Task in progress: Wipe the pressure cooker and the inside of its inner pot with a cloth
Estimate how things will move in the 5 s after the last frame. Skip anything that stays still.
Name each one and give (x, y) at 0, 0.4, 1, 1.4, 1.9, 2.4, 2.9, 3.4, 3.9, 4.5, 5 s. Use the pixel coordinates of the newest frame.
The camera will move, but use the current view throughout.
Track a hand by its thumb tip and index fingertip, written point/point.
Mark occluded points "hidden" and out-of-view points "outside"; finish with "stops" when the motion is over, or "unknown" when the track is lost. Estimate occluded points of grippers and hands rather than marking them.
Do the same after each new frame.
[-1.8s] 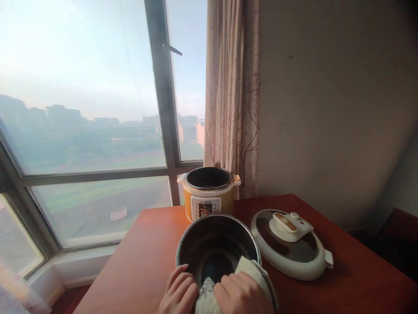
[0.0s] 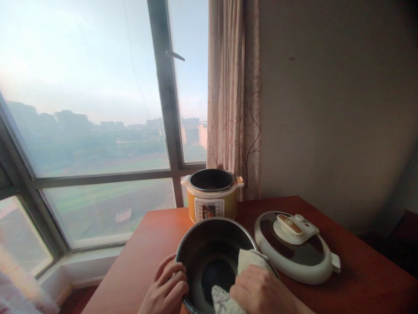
left hand: (179, 288)/(187, 298) (176, 267)/(187, 265) (190, 299)/outside (168, 268)/(175, 280) unknown
right hand: (232, 295)/(242, 306) (228, 286)/(235, 301) (223, 295)/(233, 305) (230, 302)/(240, 308) (222, 296)/(234, 309) (232, 302)/(242, 308) (232, 297)/(243, 308) (227, 295)/(236, 308) (234, 301)/(246, 309) (231, 297)/(239, 306) (234, 307)/(241, 311)

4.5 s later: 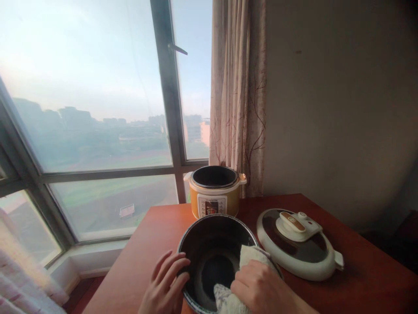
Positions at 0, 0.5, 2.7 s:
left hand: (179, 281)/(192, 281) (194, 299)/outside (189, 305)/outside
right hand: (233, 291)/(242, 300) (236, 301)/(243, 304) (264, 305)/(254, 300)

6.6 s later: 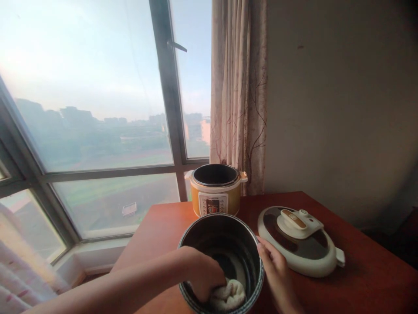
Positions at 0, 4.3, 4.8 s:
pale patterned cloth: hidden (234, 258) (247, 269)
right hand: (258, 242)/(253, 238) (260, 248)/(255, 239) (258, 235)/(252, 230)

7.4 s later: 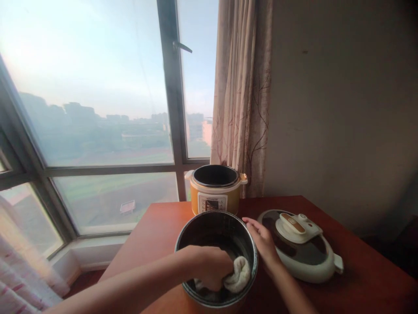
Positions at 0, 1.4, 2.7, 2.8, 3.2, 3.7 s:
pale patterned cloth: (238, 275) (238, 280) (243, 281) (238, 283) (237, 268) (239, 249)
left hand: (215, 286)/(220, 286) (216, 292)/(217, 293) (221, 291)/(224, 294) (217, 291)/(220, 295) (221, 284)/(221, 279) (247, 257)/(247, 251)
right hand: (246, 222)/(242, 220) (256, 234)/(257, 223) (251, 221)/(247, 218) (249, 220)/(244, 217) (264, 236)/(255, 234) (259, 250)/(255, 240)

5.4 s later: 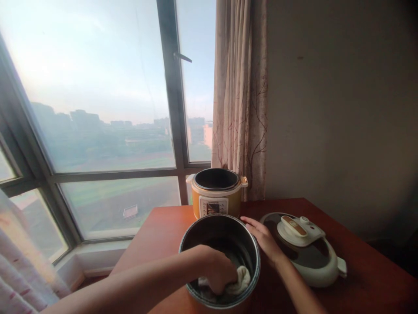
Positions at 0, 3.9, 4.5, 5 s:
pale patterned cloth: (239, 280) (216, 283) (224, 273) (230, 265)
left hand: (213, 296)/(218, 286) (206, 277)/(205, 278) unknown
right hand: (246, 223)/(240, 219) (257, 245)/(254, 237) stops

